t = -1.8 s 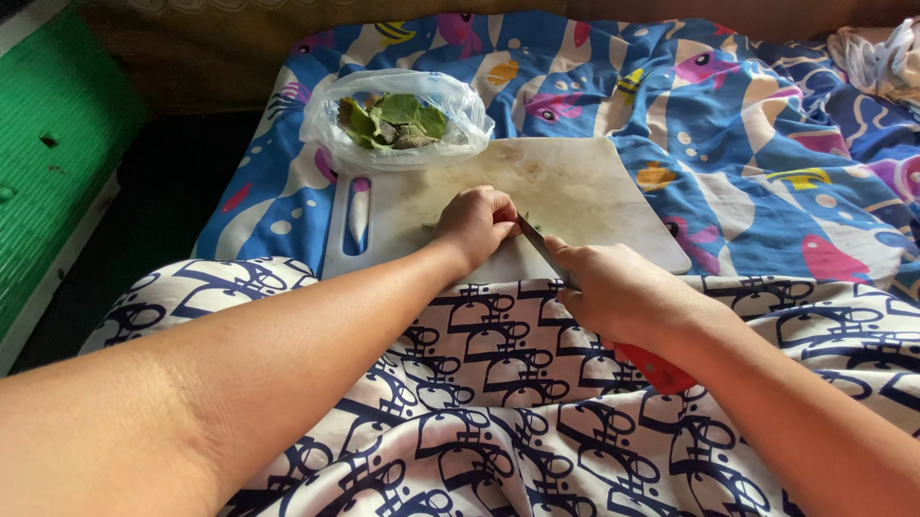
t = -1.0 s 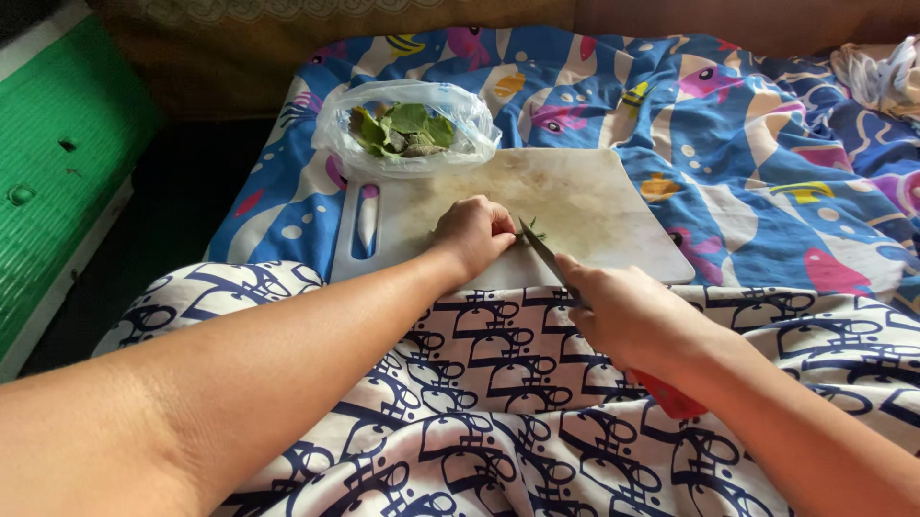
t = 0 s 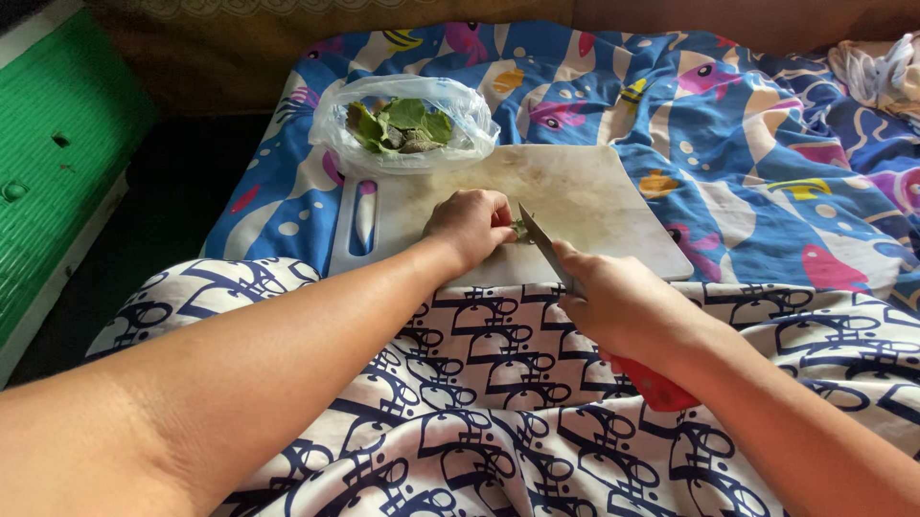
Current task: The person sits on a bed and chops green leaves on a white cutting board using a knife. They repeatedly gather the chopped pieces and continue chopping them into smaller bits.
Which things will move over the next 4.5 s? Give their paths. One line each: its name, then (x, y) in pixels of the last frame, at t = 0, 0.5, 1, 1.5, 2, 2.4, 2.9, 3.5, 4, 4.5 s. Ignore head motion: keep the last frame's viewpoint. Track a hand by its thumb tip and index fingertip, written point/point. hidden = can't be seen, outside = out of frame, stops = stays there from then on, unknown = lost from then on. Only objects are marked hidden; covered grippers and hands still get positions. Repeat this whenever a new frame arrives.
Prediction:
red-handled kitchen knife: (569, 279) (549, 282) (564, 280) (547, 281) (555, 286) (561, 277) (546, 279) (554, 276) (562, 285) (555, 265)
left hand: (512, 236)/(506, 226) (502, 234)/(502, 229) (506, 231)/(497, 227) (503, 230)/(500, 225) (503, 232)/(500, 228) (500, 231)/(497, 227) (505, 233)/(500, 227) (501, 228)/(495, 223) (498, 233)/(495, 228) (501, 236)/(488, 217)
right hand: (555, 303)/(548, 242) (549, 297)/(532, 242) (556, 303)/(547, 245) (553, 296)/(533, 239) (563, 312)/(538, 246) (559, 300)/(541, 237) (555, 294)/(526, 238) (552, 299)/(537, 237) (575, 302)/(536, 243) (550, 285)/(531, 222)

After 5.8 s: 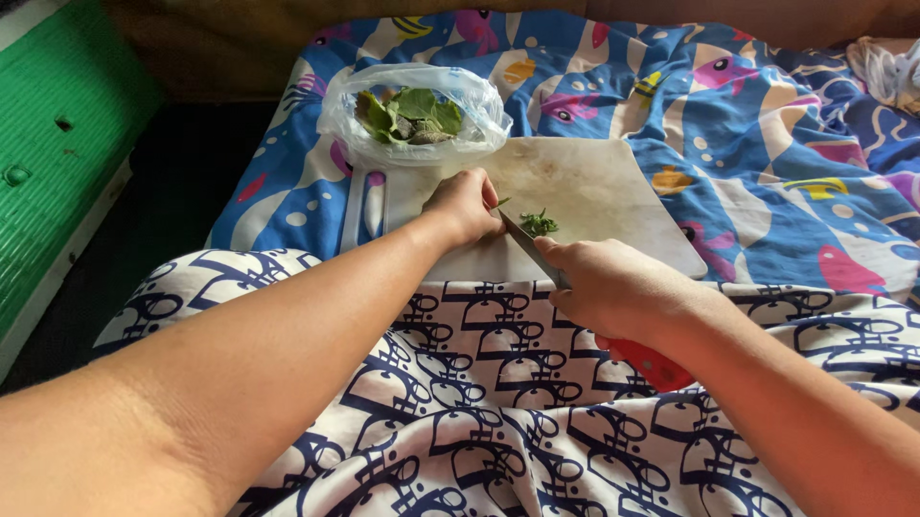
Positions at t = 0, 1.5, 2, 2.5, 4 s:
left hand: (502, 232)/(489, 205) (492, 226)/(488, 217) (488, 223)/(484, 214) (489, 225)/(484, 217) (478, 202)/(472, 200)
right hand: (552, 296)/(532, 235) (575, 304)/(539, 246) (542, 284)/(525, 222) (559, 306)/(535, 247) (558, 290)/(544, 232)

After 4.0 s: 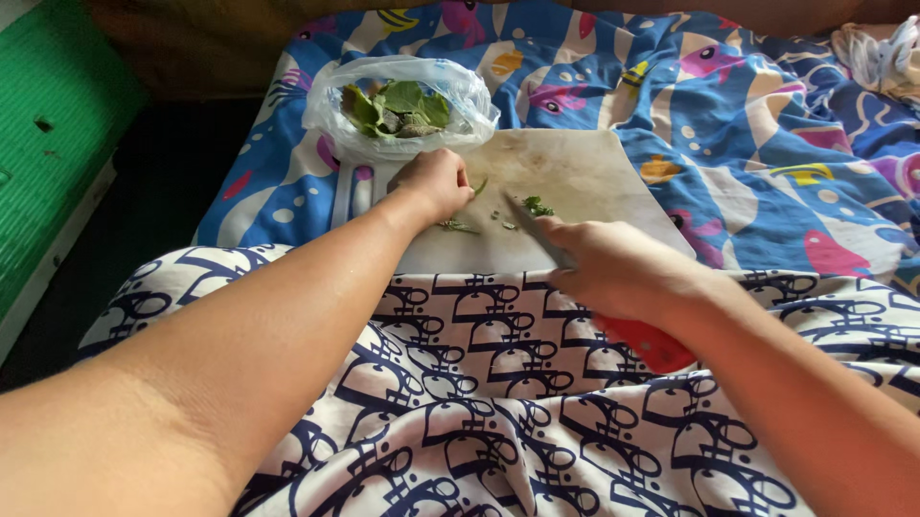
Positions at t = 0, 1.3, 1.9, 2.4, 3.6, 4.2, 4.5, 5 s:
red-handled kitchen knife: (561, 258) (573, 281) (569, 277) (561, 273) (551, 278) (552, 255) (541, 259) (567, 272)
left hand: (468, 196)/(462, 194) (489, 232)/(488, 222) (483, 227)/(487, 220) (478, 225)/(480, 218) (496, 223)/(482, 215) (499, 218)/(493, 219) (500, 221)/(493, 222) (492, 217)/(493, 222)
right hand: (548, 281)/(533, 224) (583, 304)/(549, 245) (590, 299)/(545, 244) (569, 294)/(531, 235) (570, 291)/(534, 248) (555, 274)/(535, 225) (550, 276)/(525, 221) (568, 293)/(544, 236)

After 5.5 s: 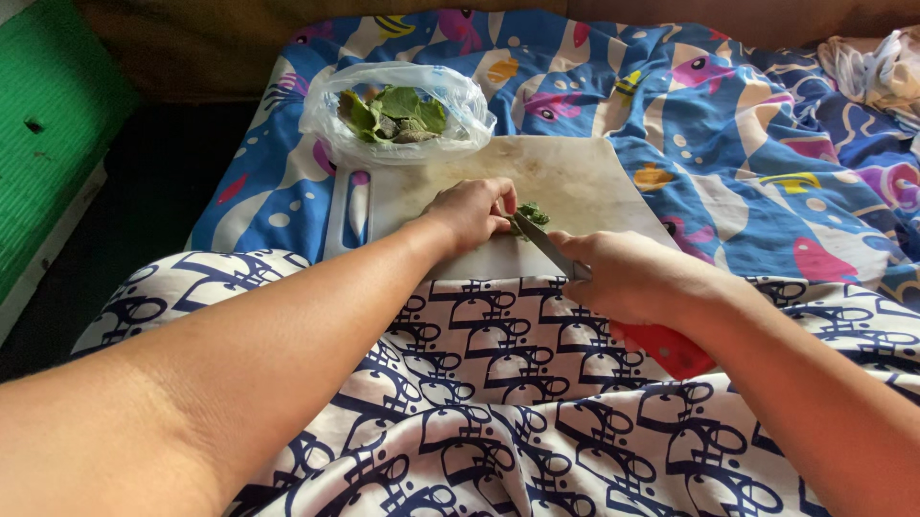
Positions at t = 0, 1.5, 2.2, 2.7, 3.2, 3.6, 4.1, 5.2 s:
red-handled kitchen knife: (574, 270) (551, 265) (547, 271) (570, 270) (540, 270) (568, 288) (574, 273) (555, 284)
left hand: (508, 228)/(507, 216) (507, 228)/(500, 228) (503, 231)/(500, 225) (501, 229)/(499, 225) (503, 228)/(500, 223) (489, 221)/(485, 219) (465, 251)/(467, 240) (490, 228)/(482, 222)
right hand: (565, 292)/(548, 232) (554, 282)/(529, 234) (542, 289)/(524, 231) (557, 290)/(542, 241) (537, 287)/(520, 237) (583, 305)/(546, 247) (555, 294)/(546, 230) (562, 301)/(528, 244)

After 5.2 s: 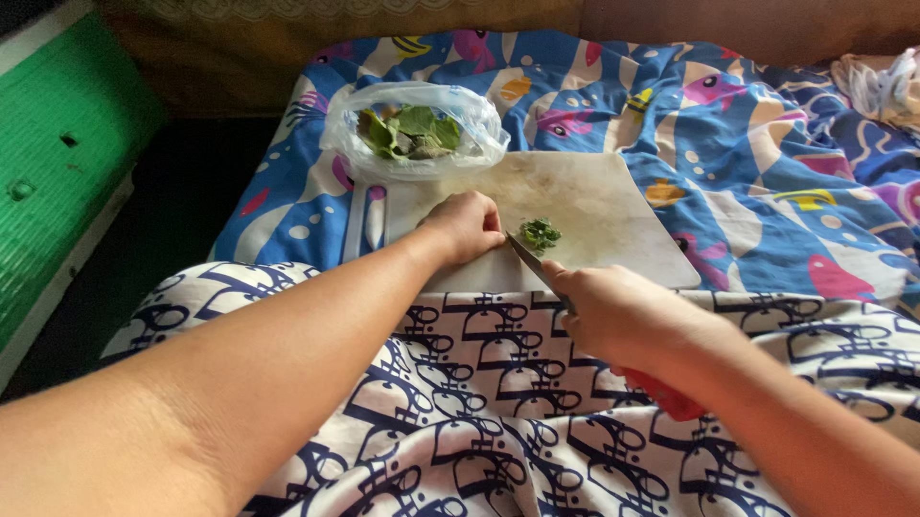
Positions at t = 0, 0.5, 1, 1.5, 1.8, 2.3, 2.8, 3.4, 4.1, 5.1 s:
red-handled kitchen knife: (562, 296) (550, 277) (571, 292) (553, 292) (567, 295) (546, 288) (571, 275) (557, 298) (541, 283) (536, 288)
right hand: (570, 313)/(536, 257) (557, 294)/(531, 238) (580, 313)/(549, 256) (561, 313)/(531, 253) (570, 313)/(541, 258) (549, 309)/(525, 247) (571, 298)/(544, 239) (572, 320)/(533, 258) (542, 298)/(517, 240) (533, 302)/(518, 240)

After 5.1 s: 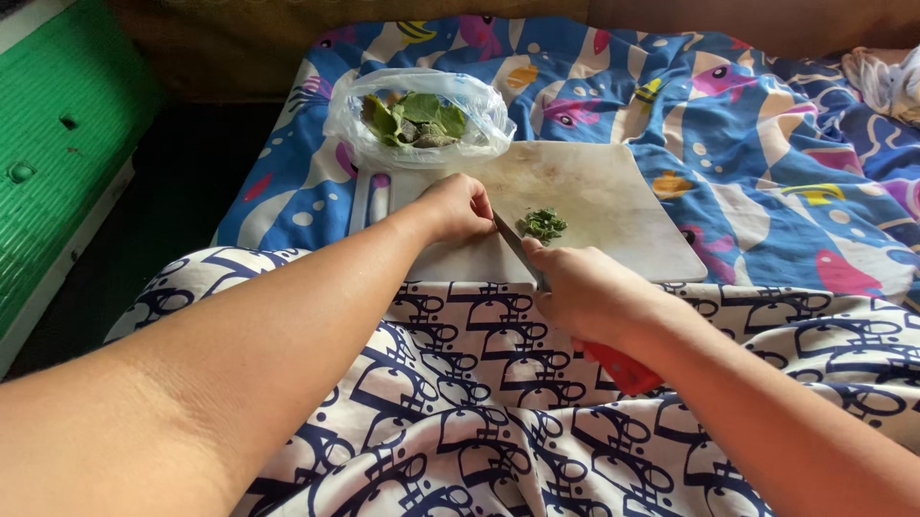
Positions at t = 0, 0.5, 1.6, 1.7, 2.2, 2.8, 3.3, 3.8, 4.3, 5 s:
red-handled kitchen knife: (540, 280) (560, 282) (537, 269) (535, 270) (581, 276) (568, 277) (562, 280) (569, 267) (575, 264) (542, 262)
grey-brown wilted leaf: (433, 136) (433, 136) (433, 136) (433, 136) hidden hidden (480, 195) (472, 189) (474, 189) (492, 232)
left hand: (491, 229)/(482, 219) (489, 228)/(481, 220) (484, 217)/(481, 214) (481, 213)/(476, 208) (445, 129)/(441, 132) (463, 102)/(460, 100) (485, 187)/(469, 189) (469, 178)/(454, 175) (473, 179)/(456, 187) (497, 244)/(485, 218)
right hand: (537, 294)/(522, 232) (560, 301)/(533, 240) (528, 289)/(516, 225) (533, 287)/(518, 226) (559, 290)/(541, 226) (546, 291)/(531, 225) (556, 296)/(532, 236) (567, 281)/(537, 227) (561, 283)/(554, 229) (535, 277)/(523, 223)

